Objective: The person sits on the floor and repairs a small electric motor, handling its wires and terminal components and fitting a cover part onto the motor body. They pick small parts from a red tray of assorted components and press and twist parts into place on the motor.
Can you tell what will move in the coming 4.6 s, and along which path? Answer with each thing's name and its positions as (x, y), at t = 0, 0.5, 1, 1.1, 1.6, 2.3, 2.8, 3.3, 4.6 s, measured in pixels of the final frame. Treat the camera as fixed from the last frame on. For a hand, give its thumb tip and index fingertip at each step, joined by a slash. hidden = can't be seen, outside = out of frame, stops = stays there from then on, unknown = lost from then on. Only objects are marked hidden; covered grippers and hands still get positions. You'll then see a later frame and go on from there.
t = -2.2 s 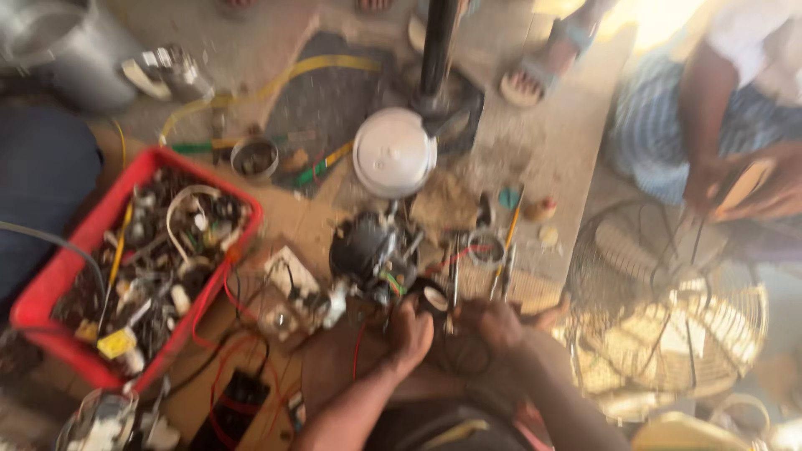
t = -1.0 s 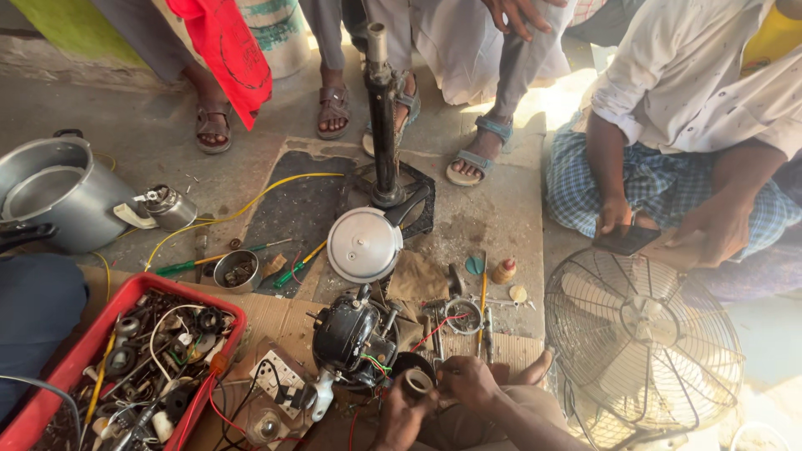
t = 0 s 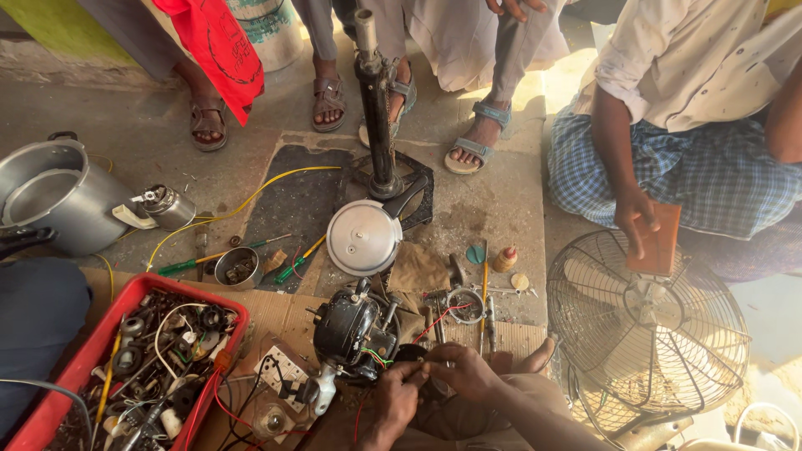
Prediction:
left hand: (428, 367)/(429, 366) (428, 355)/(428, 352) (443, 363)/(439, 358) (442, 364)/(441, 360) (449, 370)/(434, 357) (450, 377)/(434, 351) (448, 374)/(437, 350) (448, 385)/(432, 365) (437, 367)/(432, 364)
right hand: (425, 367)/(423, 360) (426, 380)/(427, 369) (443, 401)/(428, 395) (464, 359)/(452, 351) (488, 340)/(480, 328) (452, 337)/(465, 328) (425, 361)/(424, 337) (433, 357)/(425, 352) (434, 358)/(437, 359)

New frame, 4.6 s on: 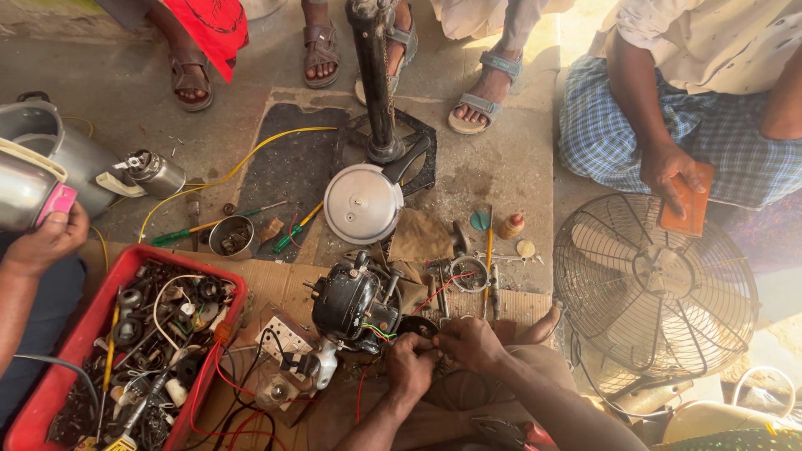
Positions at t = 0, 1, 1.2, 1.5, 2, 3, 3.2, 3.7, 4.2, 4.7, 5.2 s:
silver and blue capacitor: hidden hidden hidden hidden hidden hidden (409, 371) (414, 364) (433, 348) (388, 383) (384, 375)
bunch of red and green motor wires: (378, 332) (396, 335) (395, 333) (397, 333) (395, 331) (395, 322) (395, 320) (394, 321) (396, 325) (393, 335) (388, 337)
left hand: (439, 350)/(434, 346) (405, 362)/(387, 351) (398, 356)/(380, 348) (399, 352)/(377, 346) (390, 354)/(382, 342) (420, 347)/(417, 333) (423, 345)/(415, 337) (422, 337)/(417, 337) (414, 349)/(412, 334) (382, 368)/(382, 353) (363, 357)/(360, 345)
right hand: (436, 341)/(439, 342) (442, 329)/(438, 323) (444, 330)/(438, 324) (444, 331)/(437, 325) (441, 343)/(434, 334) (435, 342)/(427, 334) (440, 340)/(434, 331) (435, 340)/(426, 331) (437, 327)/(428, 314) (421, 357)/(419, 334) (438, 366)/(428, 348)

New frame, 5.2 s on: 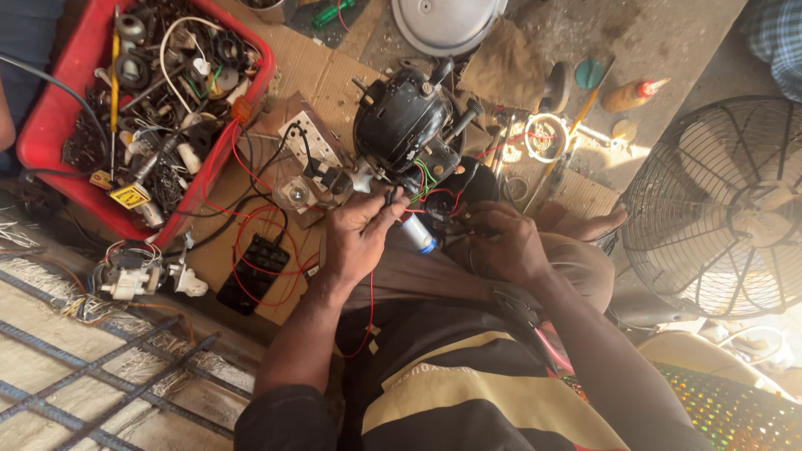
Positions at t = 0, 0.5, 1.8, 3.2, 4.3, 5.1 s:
silver and blue capacitor: (417, 233) (403, 222) (427, 281) (446, 250) (450, 262) (423, 254)
left hand: (401, 207)/(401, 193) (389, 212)/(388, 213) (454, 239)/(430, 214) (456, 201)/(460, 206) (463, 218)/(464, 212) (433, 202)/(432, 205)
right hand: (472, 239)/(469, 219) (486, 236)/(471, 229) (467, 205)/(462, 192) (465, 204)/(460, 179) (471, 204)/(454, 194) (461, 226)/(457, 217)

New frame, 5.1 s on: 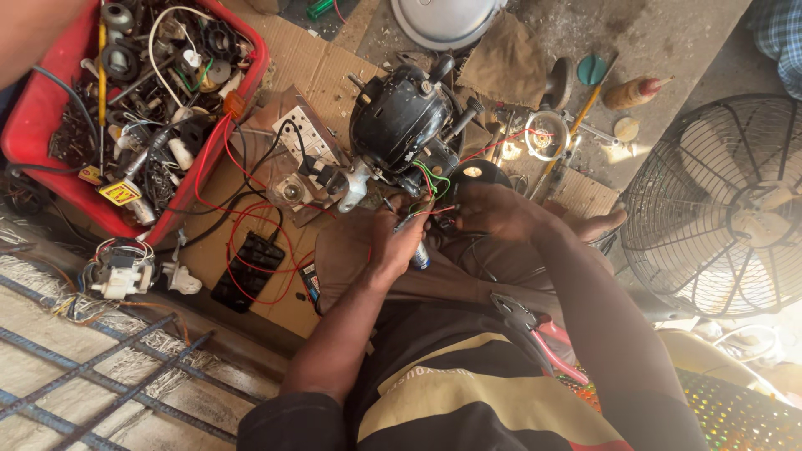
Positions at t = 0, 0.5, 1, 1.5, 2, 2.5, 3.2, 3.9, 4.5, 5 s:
silver and blue capacitor: (420, 254) (428, 261) (428, 266) (420, 268) (416, 270) (415, 271) (406, 264) (395, 268) (409, 254) (406, 246)
bunch of red and green motor wires: (434, 190) (441, 192) (436, 190) (434, 191) (434, 193) (435, 194) (427, 194) (427, 198) (431, 204) (449, 203)
left hand: (430, 201)/(429, 204) (451, 211)/(450, 192) (435, 209)/(442, 209) (435, 212)/(440, 221) (435, 214)/(443, 217) (433, 219)/(440, 222) (417, 212)/(420, 212) (396, 238)/(403, 225) (406, 275)/(409, 263) (476, 276)/(493, 270)
right hand: (459, 226)/(454, 216) (459, 221)/(452, 222) (462, 201)/(459, 196) (480, 194)/(470, 187) (439, 253)/(442, 218) (462, 240)/(455, 224) (456, 254)/(456, 238) (474, 249)/(472, 235) (470, 271)/(466, 262) (483, 259)/(480, 252)

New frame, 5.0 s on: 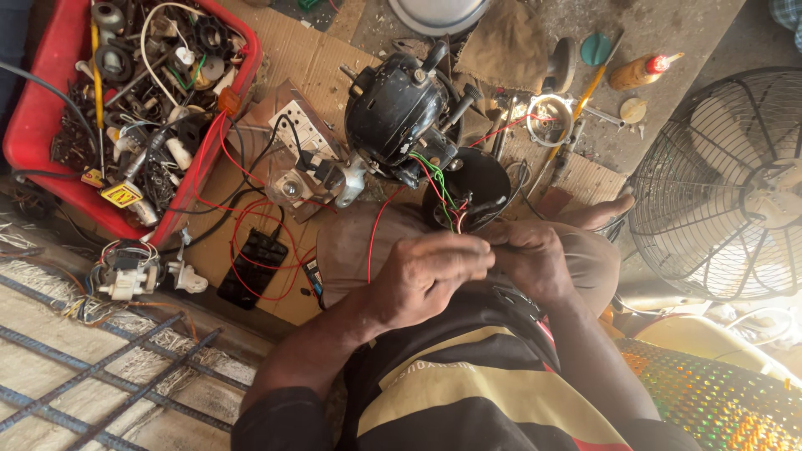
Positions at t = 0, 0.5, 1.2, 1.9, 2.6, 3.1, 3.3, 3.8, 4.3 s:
silver and blue capacitor: (402, 240) (397, 231) hidden hidden hidden (436, 257) (430, 256) (416, 252) (412, 254)
black cup-shaped motor cover: (469, 188) (475, 189) (501, 215) (459, 235) stops
bunch of red and green motor wires: (444, 195) (430, 191) (427, 197) (430, 198) (430, 184) (427, 182) (426, 178) (427, 182) (425, 188)
black power cord: hidden (490, 246) (483, 268) (496, 289) (493, 282) (488, 282) (488, 280) (479, 277) (468, 283)
left hand: (473, 268)/(490, 262) (397, 215)/(403, 197) (422, 244)/(419, 228) (439, 240)/(439, 225) (446, 227)/(452, 209) (451, 228)/(448, 207) (448, 226)/(447, 202) (429, 216)/(431, 208) (425, 218)/(427, 213)
right hand: (482, 250)/(479, 243) (491, 217)/(488, 208) (549, 263)/(548, 248) (478, 272)/(478, 262) (472, 227)/(471, 213) (458, 219)/(480, 189) (458, 214)/(462, 201) (484, 201)/(487, 180) (481, 285)/(476, 264)

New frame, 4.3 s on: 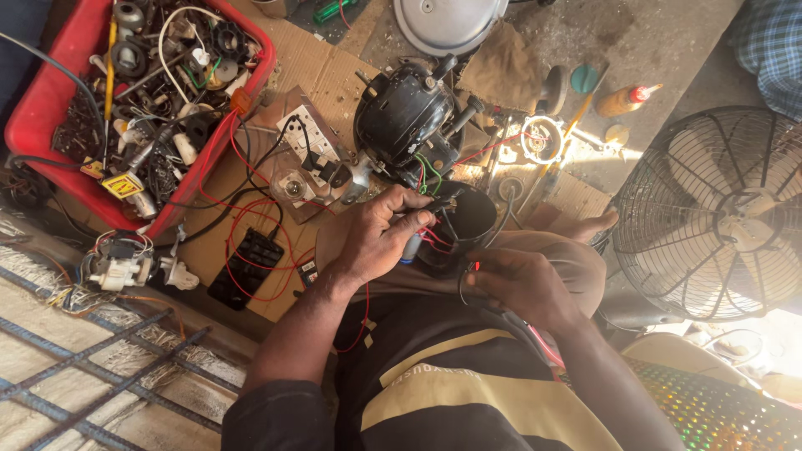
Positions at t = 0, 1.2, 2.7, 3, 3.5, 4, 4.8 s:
black power cord: (462, 282) (506, 262) (506, 288) (500, 290) (504, 271) stops
left hand: (425, 213)/(427, 208) (439, 217)/(443, 208) (448, 215)/(443, 189) (439, 214)/(443, 198) (442, 212)/(445, 198) (433, 207)/(437, 193) (437, 208)/(458, 191)
right hand: (476, 281)/(471, 263) (524, 304)/(494, 264) (460, 207)/(455, 199) (458, 203)/(454, 199) (532, 149)/(529, 154) (500, 165)/(503, 179) (517, 222)/(504, 205)

